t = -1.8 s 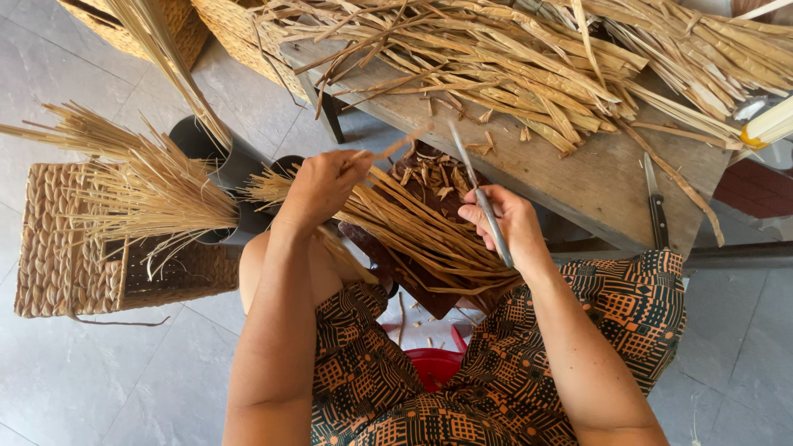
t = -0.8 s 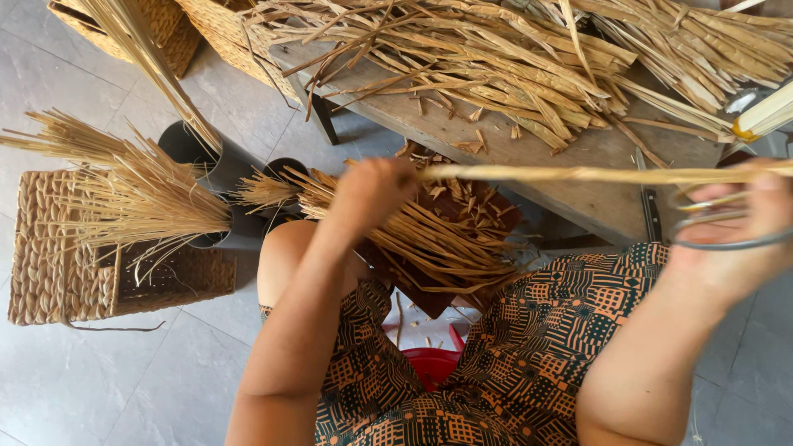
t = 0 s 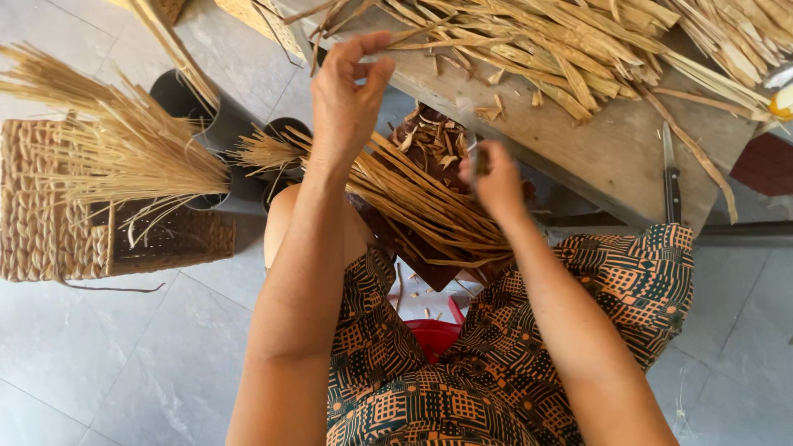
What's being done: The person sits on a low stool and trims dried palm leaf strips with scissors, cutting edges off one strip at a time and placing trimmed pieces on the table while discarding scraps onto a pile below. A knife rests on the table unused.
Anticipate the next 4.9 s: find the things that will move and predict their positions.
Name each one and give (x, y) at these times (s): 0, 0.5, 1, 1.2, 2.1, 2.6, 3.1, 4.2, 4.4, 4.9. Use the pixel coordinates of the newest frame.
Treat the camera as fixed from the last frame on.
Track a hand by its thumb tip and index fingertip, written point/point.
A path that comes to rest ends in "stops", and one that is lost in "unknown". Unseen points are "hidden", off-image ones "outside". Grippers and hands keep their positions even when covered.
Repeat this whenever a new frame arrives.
metal scissors: (473, 151) (453, 143) (485, 163) (480, 165) (565, 143) (556, 145) (520, 162) (510, 155) (510, 156) (509, 171)
dried palm leaf strip: hidden (422, 143) (459, 136) (458, 137) (489, 176) (465, 178) (450, 152) (470, 149) (468, 150) (455, 161)
left hand: (389, 61)/(382, 36) (380, 68)/(377, 59) (462, 110)/(477, 104) (447, 95)/(467, 84) (491, 145)/(509, 132) (494, 150)/(498, 139) (475, 122)/(472, 102) (496, 143)/(488, 103) (493, 146)/(485, 106) (479, 148)/(482, 112)
right hand: (460, 163)/(470, 139) (453, 173)/(465, 144) (467, 185)/(487, 153) (462, 188)/(478, 159) (513, 170)/(538, 147) (511, 174)/(533, 139) (489, 185)/(518, 144) (483, 181)/(521, 148) (482, 182)/(513, 149) (482, 190)/(496, 171)

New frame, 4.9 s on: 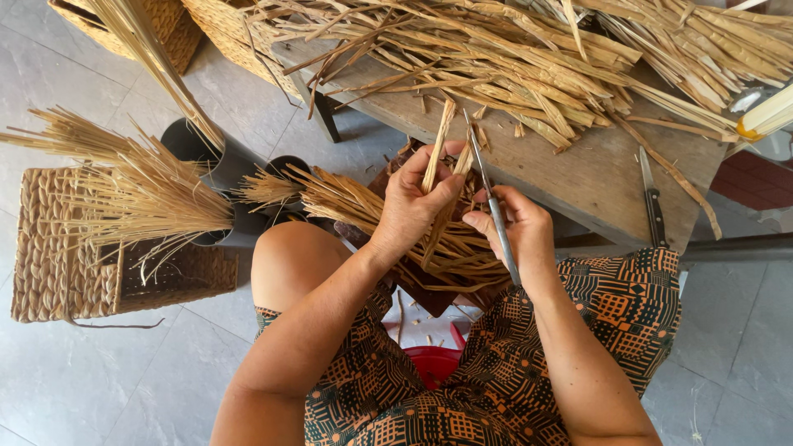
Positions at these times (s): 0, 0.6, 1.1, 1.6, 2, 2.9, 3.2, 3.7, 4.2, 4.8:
metal scissors: (491, 198) (493, 201) (513, 178) (546, 163) (479, 206) (423, 251) (500, 206) (481, 203) (500, 190) (524, 171)
dried palm leaf strip: (439, 192) (428, 196) (437, 199) (477, 199) (413, 161) (429, 195) (399, 174) (394, 171) (388, 176) (390, 194)
left hand: (459, 179)/(461, 147) (448, 182)/(456, 163) (455, 187)/(464, 179) (486, 208)/(488, 200) (406, 131)/(435, 144) (445, 167)/(471, 167) (425, 150)/(443, 145) (427, 156)/(433, 161) (423, 168)/(430, 170) (412, 177)/(403, 178)
right hand: (467, 217)/(479, 199) (474, 226)/(476, 199) (478, 213)/(490, 184) (498, 195)/(521, 165) (444, 231)/(459, 196) (446, 248)/(437, 222) (467, 225)/(492, 188) (459, 224)/(468, 200) (477, 208)/(484, 184) (488, 200)/(509, 169)

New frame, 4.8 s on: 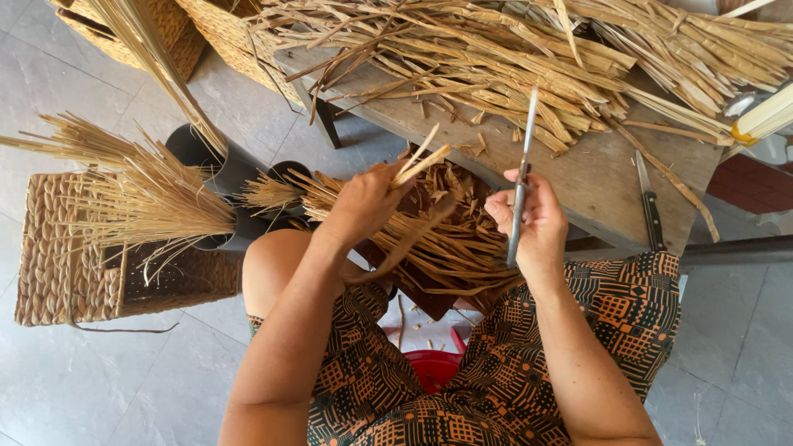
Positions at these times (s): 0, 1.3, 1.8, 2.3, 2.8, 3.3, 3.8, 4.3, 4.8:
metal scissors: (522, 176) (559, 140) (693, 134) (405, 235) (453, 173) (450, 183) (447, 211) (467, 233) (474, 234)
dried palm leaf strip: (390, 198) (523, 116) (687, 157) hidden hidden hidden hidden hidden hidden
bunch of dried palm leaf strips: hidden hidden hidden hidden (401, 153) (406, 164) (391, 179) (419, 205) (420, 212)
left hand: (412, 181)/(402, 182) (306, 88)/(279, 70) (270, 162)/(265, 144) (271, 335)/(265, 338) (293, 185)/(278, 168) (417, 185)/(408, 186) (370, 163)/(391, 145) (414, 206)/(420, 195) (420, 212)/(427, 208)
right hand: (487, 204)/(507, 174) (527, 141)/(550, 136) (676, 103)/(691, 102) (414, 247)/(406, 219) (445, 200)/(457, 170) (454, 206)/(464, 180) (436, 239)/(446, 202) (453, 262)/(459, 216) (457, 267)/(464, 218)

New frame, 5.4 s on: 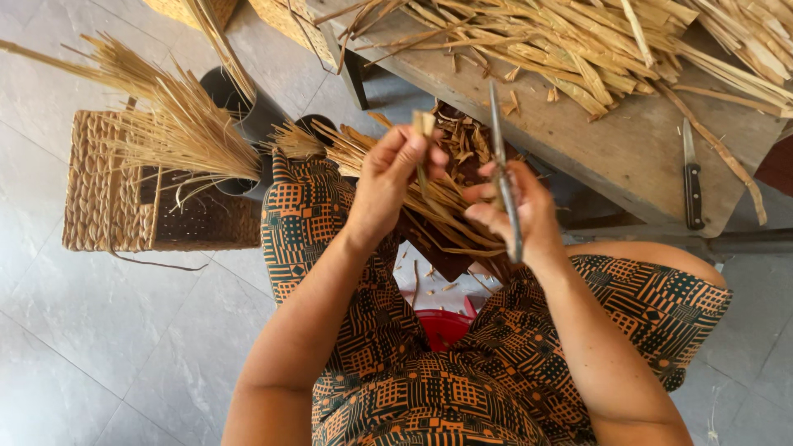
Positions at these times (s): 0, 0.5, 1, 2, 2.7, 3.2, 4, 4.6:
metal scissors: (502, 173) (516, 182) (433, 249) (511, 194) (466, 185) (490, 178) (496, 191) (495, 200)
bunch of dried palm leaf strips: (424, 167) (363, 165) (446, 210) (408, 191) (400, 280) (420, 265) (399, 203) (406, 205)
left hand: (417, 139)/(435, 138) (222, 114)/(231, 97) (451, 186)/(465, 199) (437, 171)/(456, 171) (453, 240)/(463, 235) (433, 180)/(444, 184) (424, 161)/(432, 151) (432, 172)/(435, 178)
right hand: (471, 215)/(481, 182) (508, 208)/(519, 176) (457, 247)/(457, 229) (494, 214)/(496, 185) (482, 210)/(480, 177) (486, 198)/(500, 173) (477, 227)/(488, 184) (478, 225)/(483, 195)

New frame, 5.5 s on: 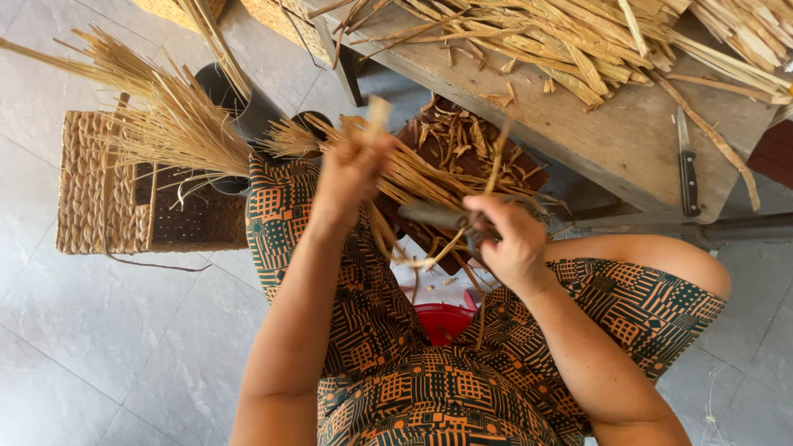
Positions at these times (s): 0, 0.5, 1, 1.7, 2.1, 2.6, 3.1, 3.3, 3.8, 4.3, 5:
metal scissors: (461, 222) (428, 242) (502, 186) (497, 183) (509, 167) (480, 163) (439, 243) (435, 247) (534, 145) (540, 147) (469, 196)
bunch of dried palm leaf strips: (378, 204) (415, 203) (401, 198) (401, 205) (401, 218) (379, 199) (371, 163) (370, 160) (442, 208) (454, 217) (428, 204)
left hand: (382, 141)/(390, 145) (448, 177)/(446, 175) (426, 168)/(428, 167) (435, 181)/(438, 178) (446, 198)/(453, 193) (385, 145)/(399, 145) (361, 116)/(369, 102) (361, 120)/(370, 105) (454, 181)/(471, 160) (478, 197)/(481, 180) (439, 161)/(440, 158)
right hand: (470, 209)/(467, 199) (447, 246)/(440, 223) (491, 202)/(483, 184) (492, 202)/(479, 192) (489, 180)/(501, 156) (474, 183)/(486, 156) (447, 262)/(439, 231) (448, 270)/(438, 236) (488, 181)/(511, 142) (490, 175)/(518, 142) (443, 220)/(471, 174)

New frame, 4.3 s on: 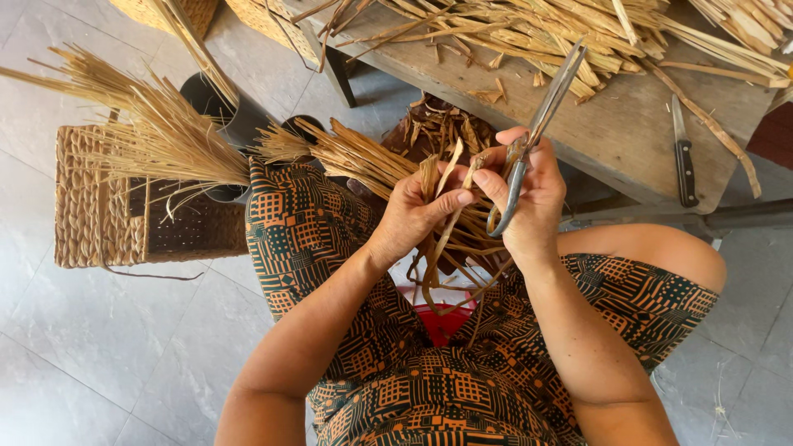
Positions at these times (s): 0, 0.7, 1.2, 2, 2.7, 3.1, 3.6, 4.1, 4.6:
metal scissors: (527, 142) (459, 195) (460, 191) (508, 166) (401, 270) (484, 193) (496, 191) (540, 157) (434, 171)
bunch of dried palm leaf strips: (444, 217) (418, 205) (423, 206) (339, 166) (407, 214) (387, 203) (397, 211) (422, 250) (363, 200)
left hand: (467, 196)/(471, 178) (426, 160)/(428, 158) (436, 163)/(435, 166) (241, 131)/(256, 125) (430, 169)/(443, 156) (405, 159)/(416, 149) (429, 181)/(438, 175) (465, 234)/(473, 223) (367, 139)/(381, 133)
right hand: (478, 173)/(504, 138) (434, 219)/(461, 172) (434, 214)/(457, 179) (508, 192)/(520, 159) (421, 267)/(408, 246) (462, 210)/(472, 180) (475, 208)/(482, 190) (512, 176)/(524, 160) (437, 193)/(444, 167)

